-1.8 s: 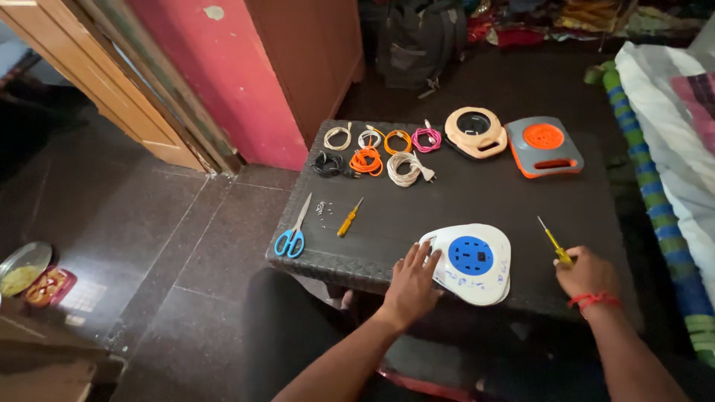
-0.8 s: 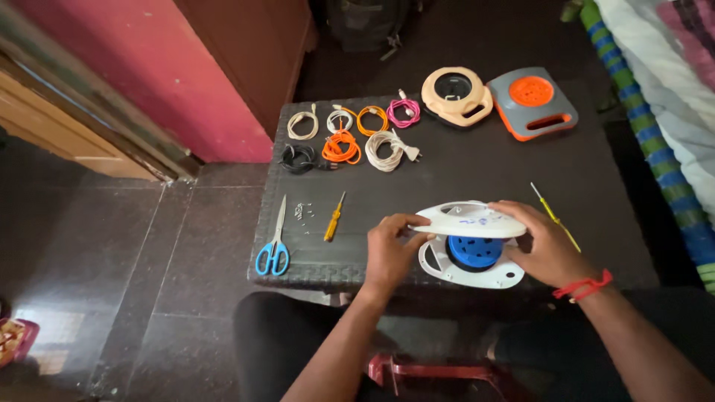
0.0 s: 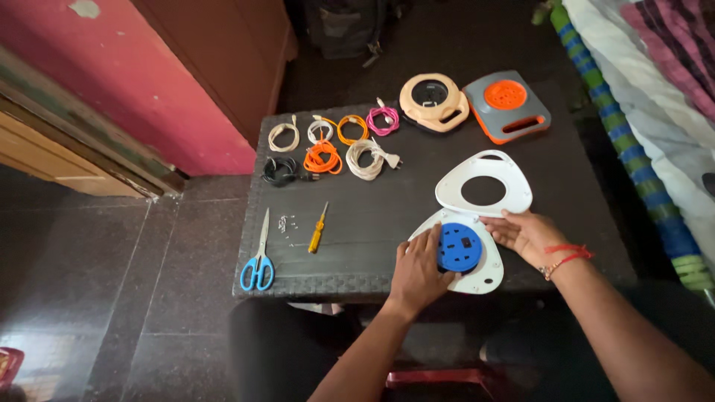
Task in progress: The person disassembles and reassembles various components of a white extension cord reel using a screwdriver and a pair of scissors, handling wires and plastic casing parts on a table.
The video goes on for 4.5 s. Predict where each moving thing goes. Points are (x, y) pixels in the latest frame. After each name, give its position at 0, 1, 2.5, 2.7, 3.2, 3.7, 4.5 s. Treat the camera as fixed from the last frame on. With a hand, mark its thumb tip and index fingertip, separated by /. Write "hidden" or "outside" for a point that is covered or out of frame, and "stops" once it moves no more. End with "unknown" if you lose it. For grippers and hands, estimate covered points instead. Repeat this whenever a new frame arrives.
white reel cover with round hole: (484, 186) (472, 164) stops
white reel base shell: (460, 255) (442, 245) (468, 251) (468, 251) (468, 251) (468, 251) (472, 235)
blue socket disc: (457, 248) (445, 240) (466, 232) (451, 237) (427, 251) (392, 241) (377, 235)
black round plastic cup: hidden hidden (403, 233) (428, 237) (426, 222) (524, 185) (533, 174)
left hand: (456, 276)/(435, 224) (413, 256)/(402, 241) (388, 223)/(411, 227) (406, 228)/(431, 229) (377, 221)/(422, 233) (380, 231)/(385, 236) (390, 247)/(378, 239)
right hand: (505, 211)/(492, 214) (438, 262)/(442, 215) (467, 231)/(467, 220) (448, 250)/(444, 208) (451, 246)/(436, 218) (516, 219)/(533, 188) (466, 236)/(467, 206)

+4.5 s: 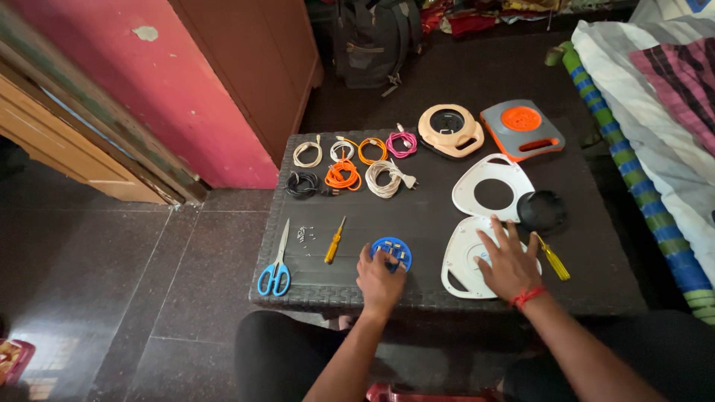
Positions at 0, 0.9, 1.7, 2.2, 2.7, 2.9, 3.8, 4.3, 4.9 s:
white reel base shell: (486, 259) (505, 245) (509, 244) (509, 243) (517, 236) stops
blue socket disc: (390, 256) (397, 256) (412, 248) (413, 253) (419, 254) (421, 251) (415, 253) stops
dark plastic table: (438, 210) (438, 210) (438, 210) (438, 210) (438, 210) (438, 210) (428, 211) (403, 220) (348, 230)
left hand: (402, 268)/(391, 260) (402, 267)/(396, 253) (400, 259)/(391, 250) (407, 261)/(395, 247) (409, 262)/(398, 250) (398, 262)/(395, 245) (413, 258)/(381, 242) (394, 260)/(362, 251) (363, 251)/(335, 255)
right hand: (478, 262)/(480, 232) (467, 258)/(453, 225) (433, 279)/(427, 248) (459, 275)/(457, 244) (465, 272)/(455, 238) (460, 288)/(434, 252) (585, 237)/(619, 228) (565, 239)/(593, 242) (545, 254)/(558, 226)

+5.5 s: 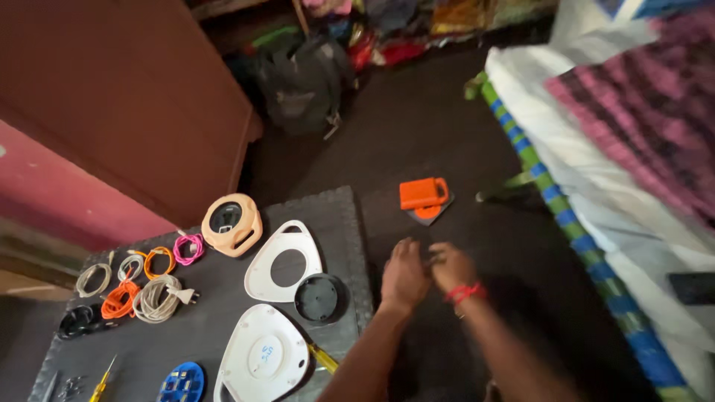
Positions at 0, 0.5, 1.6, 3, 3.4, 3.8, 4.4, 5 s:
orange and grey cord reel: (426, 198) (426, 198) (441, 219) (179, 358) outside outside outside outside
dark plastic table: (207, 324) (207, 324) (207, 324) (207, 324) (305, 277) (286, 280) (310, 262) (268, 297)
left hand: (421, 261)/(418, 242) (438, 259)/(437, 254) (446, 249)/(416, 234) (88, 386)/(45, 388) (60, 383)/(18, 394) (36, 370)/(13, 383) (82, 372)/(62, 370) (156, 249)/(129, 228)
right hand: (440, 264)/(433, 250) (460, 262)/(458, 238) (458, 247)/(469, 254) (328, 275)/(333, 260) (290, 319)/(299, 299) (285, 321)/(292, 303) (288, 353)/(304, 325) (375, 212)/(388, 205)

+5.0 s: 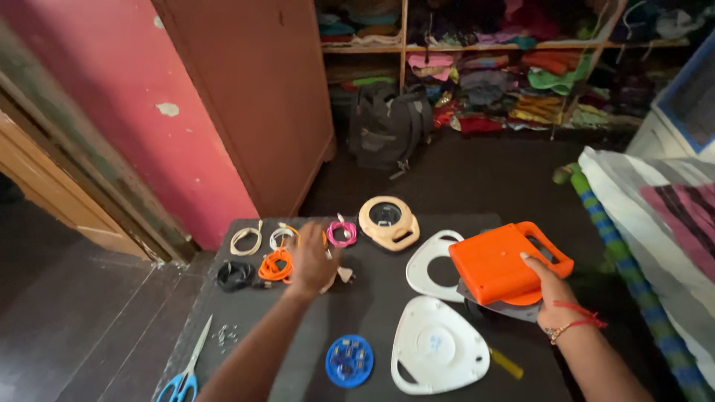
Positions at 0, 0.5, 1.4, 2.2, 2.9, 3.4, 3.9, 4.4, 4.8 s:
white reel base shell: (438, 347) (438, 347) (438, 347) (438, 347) (438, 347) (399, 382) (391, 383) outside outside
black round plastic cup: (494, 301) (494, 301) (494, 301) (494, 301) (502, 365) (488, 390) stops
orange and grey cord reel: (508, 265) (483, 211) (505, 300) (505, 300) (505, 300) (505, 300) (505, 300) (544, 255) (534, 274)
dark plastic table: (352, 318) (352, 318) (367, 300) (381, 330) (398, 338) stops
left hand: (341, 245)/(328, 224) (429, 238)/(426, 221) outside/(320, 371) outside outside outside outside/(441, 364) (463, 293)/(441, 270) (485, 314)/(447, 296)
right hand: (527, 256)/(524, 254) (468, 236)/(470, 237) (526, 333)/(552, 335) (554, 386)/(574, 337) (501, 391)/(520, 338) (479, 398)/(499, 351) (532, 334)/(546, 316) (537, 305)/(539, 296) (527, 323)/(529, 315)

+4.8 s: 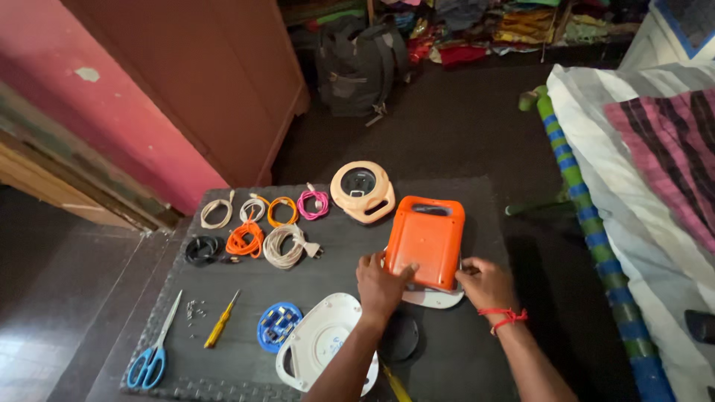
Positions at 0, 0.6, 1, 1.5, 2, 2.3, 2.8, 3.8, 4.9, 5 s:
long yellow screwdriver: (394, 383) (394, 383) (394, 383) (394, 383) (394, 383) (394, 383) (375, 396) (418, 377) outside outside
white reel cover with round hole: (430, 290) (430, 290) (415, 285) (400, 288) (340, 283) (351, 282) stops
white reel base shell: (326, 342) (326, 342) (326, 342) (326, 342) (326, 342) (326, 342) (320, 347) (322, 345) (314, 350) (314, 350)
black round plastic cup: (398, 335) (398, 335) (398, 335) (398, 335) (398, 335) (394, 330) (414, 323) (414, 323) (394, 335) (393, 336)
orange and grey cord reel: (426, 242) (428, 234) (437, 220) (436, 215) (439, 210) stops
left hand: (415, 268)/(383, 252) (411, 249)/(393, 235) (405, 245)/(385, 223) (362, 264)/(365, 261) (320, 280)/(308, 268) (338, 294)/(322, 271) (362, 393)/(350, 354) (342, 388)/(318, 348) (271, 346)/(266, 306) (269, 345)/(267, 306)
right hand: (458, 273)/(463, 265) (470, 261)/(460, 261) (468, 255)/(463, 254) (471, 260)/(469, 242) (417, 315)/(422, 288) (401, 352)/(404, 312) (395, 393)/(412, 382) (459, 356)/(477, 357) (400, 351)/(406, 309) (392, 357)/(395, 326)

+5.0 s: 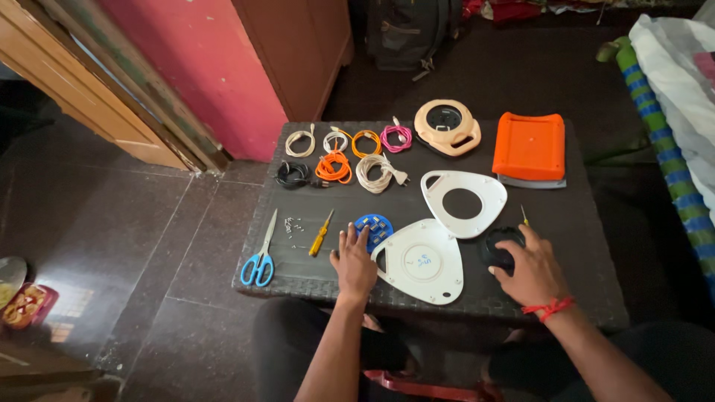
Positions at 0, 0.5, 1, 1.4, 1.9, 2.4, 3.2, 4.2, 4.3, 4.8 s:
white reel base shell: (420, 261) (420, 261) (420, 261) (420, 261) (420, 261) (423, 243) (420, 226) stops
blue socket disc: (373, 232) (365, 234) (356, 230) (365, 232) (390, 235) (381, 237) (440, 281) (449, 280) stops
left hand: (366, 259)/(364, 225) (367, 252)/(358, 239) (365, 244)/(356, 228) (365, 235)/(350, 218) (379, 241)/(363, 224) (368, 239)/(357, 225) (425, 273)/(420, 260) (331, 244)/(332, 229) (342, 241)/(339, 226) (363, 236)/(360, 221)
right hand: (495, 269)/(500, 242) (504, 258)/(505, 247) (503, 259)/(507, 251) (498, 271)/(502, 262) (483, 269)/(490, 235) (464, 280)/(441, 263) (458, 259)/(457, 232) (410, 271)/(408, 239) (391, 256)/(386, 228) (377, 199)/(378, 179)

